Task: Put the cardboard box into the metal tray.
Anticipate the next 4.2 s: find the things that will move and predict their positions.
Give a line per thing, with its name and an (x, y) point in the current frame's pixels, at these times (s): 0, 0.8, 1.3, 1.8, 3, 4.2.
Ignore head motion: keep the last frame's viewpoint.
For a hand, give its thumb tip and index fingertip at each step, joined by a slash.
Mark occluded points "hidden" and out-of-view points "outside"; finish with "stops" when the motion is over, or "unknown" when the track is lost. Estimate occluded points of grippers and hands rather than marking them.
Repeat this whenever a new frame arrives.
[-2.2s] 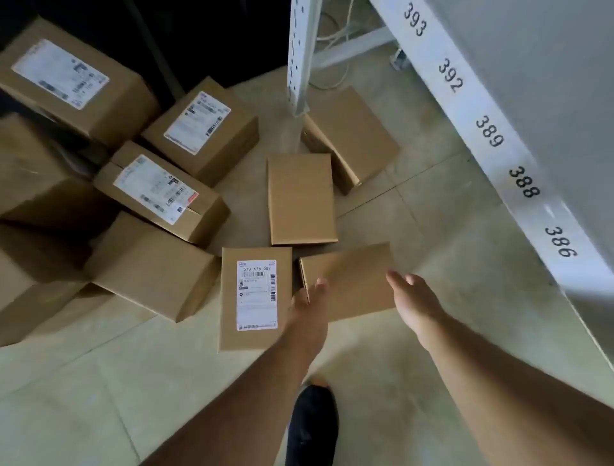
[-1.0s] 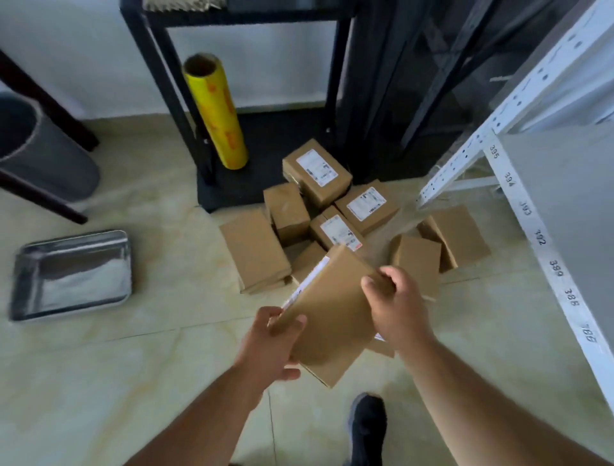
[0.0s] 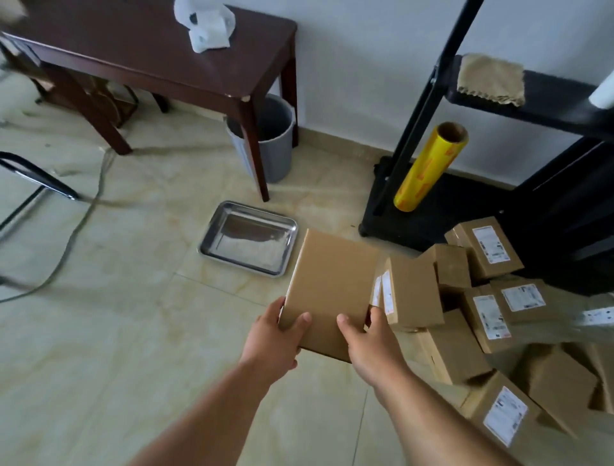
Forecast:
plain brown cardboard box: (331, 293) (274, 238) (245, 238) (239, 235) (230, 232) (230, 232)
left hand: (306, 313)/(294, 299) (251, 235)/(246, 239) (220, 232)/(212, 230) (215, 230)/(210, 229) (234, 222)/(228, 212) (440, 351)/(419, 329)
right hand: (341, 313)/(352, 310) (278, 238)/(290, 236) (240, 241)/(249, 237) (233, 238)/(242, 235) (272, 243)/(281, 251) (496, 389)/(500, 399)

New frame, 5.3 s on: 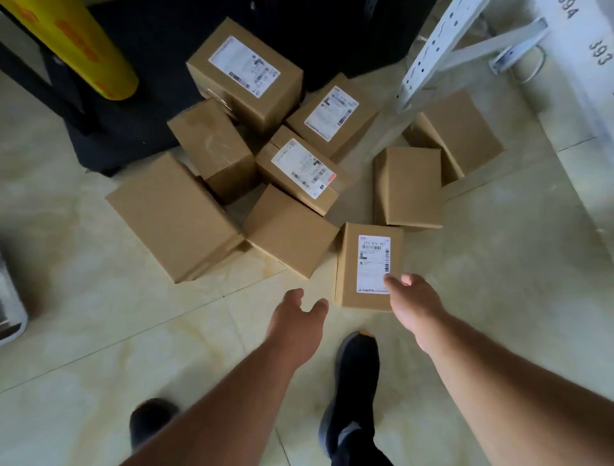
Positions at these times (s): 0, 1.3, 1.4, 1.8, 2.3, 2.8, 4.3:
cardboard box with white shipping label: (370, 266) (376, 267) (362, 255) (276, 210) (89, 221) outside outside
left hand: (322, 293)/(301, 283) (351, 285)/(340, 264) (332, 275)/(320, 251) (229, 254)/(220, 224) outside outside outside
right hand: (390, 273)/(403, 275) (400, 267)/(406, 272) (386, 255)/(394, 260) (297, 211)/(305, 219) (74, 226)/(110, 217) outside outside

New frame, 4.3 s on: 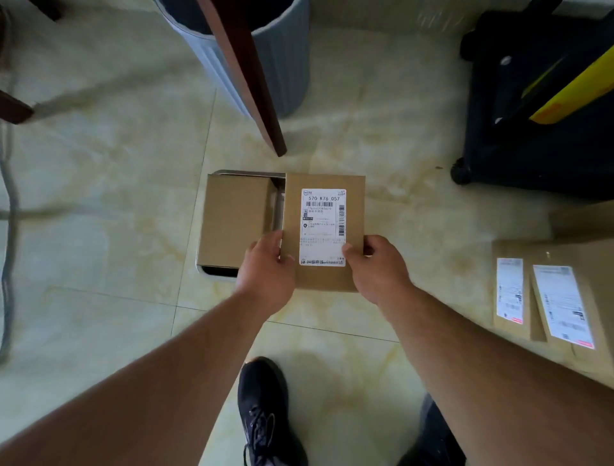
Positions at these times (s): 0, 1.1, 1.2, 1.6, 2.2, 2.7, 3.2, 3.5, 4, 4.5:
cardboard box with white shipping label: (324, 231) (308, 228) (307, 227) (302, 228) stops
left hand: (286, 258)/(295, 235) (275, 244)/(279, 232) (278, 245)/(279, 231) (320, 239)/(300, 213) (593, 263)/(512, 223) outside outside outside outside outside
right hand: (348, 241)/(351, 243) (324, 238)/(327, 240) (330, 236)/(340, 239) (400, 237)/(410, 238) outside outside outside outside outside outside

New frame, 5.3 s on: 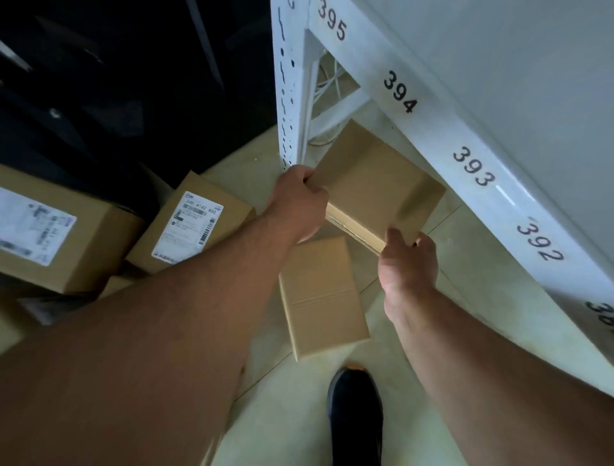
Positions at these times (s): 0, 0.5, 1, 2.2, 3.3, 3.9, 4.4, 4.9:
plain brown cardboard box: (376, 187) (243, 276) outside outside outside outside outside outside
left hand: (322, 186)/(321, 179) (124, 314)/(99, 285) outside unknown
right hand: (397, 227)/(411, 231) (282, 317)/(336, 291) outside unknown

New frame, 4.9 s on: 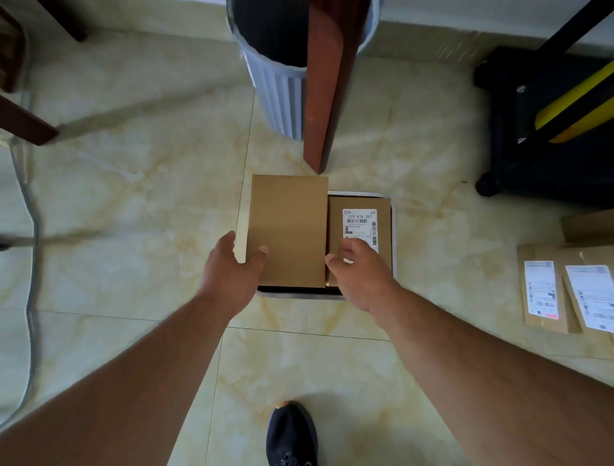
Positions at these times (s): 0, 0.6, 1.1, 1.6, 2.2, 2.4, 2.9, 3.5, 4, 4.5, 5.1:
left hand: (262, 242)/(230, 227) (443, 279)/(405, 255) outside outside outside outside outside outside outside outside outside
right hand: (331, 253)/(337, 245) (499, 289)/(491, 280) outside outside outside outside outside outside outside outside outside

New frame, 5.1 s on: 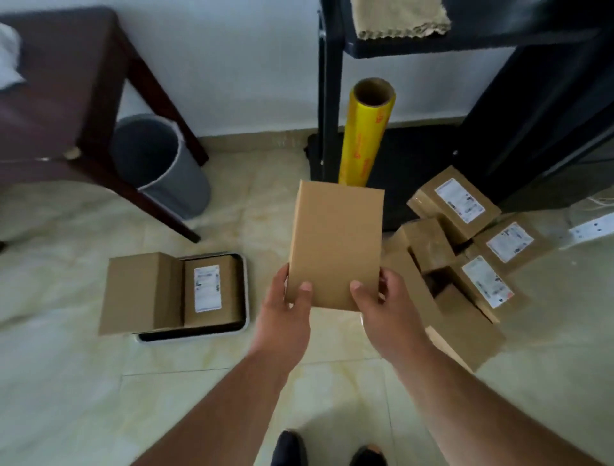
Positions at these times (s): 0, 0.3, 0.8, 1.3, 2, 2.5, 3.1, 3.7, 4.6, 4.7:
plain brown cardboard box: (336, 245) (260, 270) (215, 286) (209, 285) (204, 283) (200, 282) (196, 288) stops
left hand: (303, 281)/(290, 259) (232, 304)/(229, 305) (188, 317)/(184, 314) (187, 315)/(187, 316) (186, 316)/(196, 323) (188, 319)/(198, 324) (180, 321)/(199, 335) (284, 323)/(281, 326) (379, 315)/(362, 315) (383, 310)/(362, 309)
right hand: (355, 277)/(372, 262) (275, 297)/(283, 286) (220, 309)/(235, 298) (213, 306)/(228, 295) (212, 305)/(225, 294) (207, 307)/(216, 296) (210, 303)/(232, 291) (322, 325)/(329, 323) (458, 325)/(466, 322) (459, 322)/(467, 318)

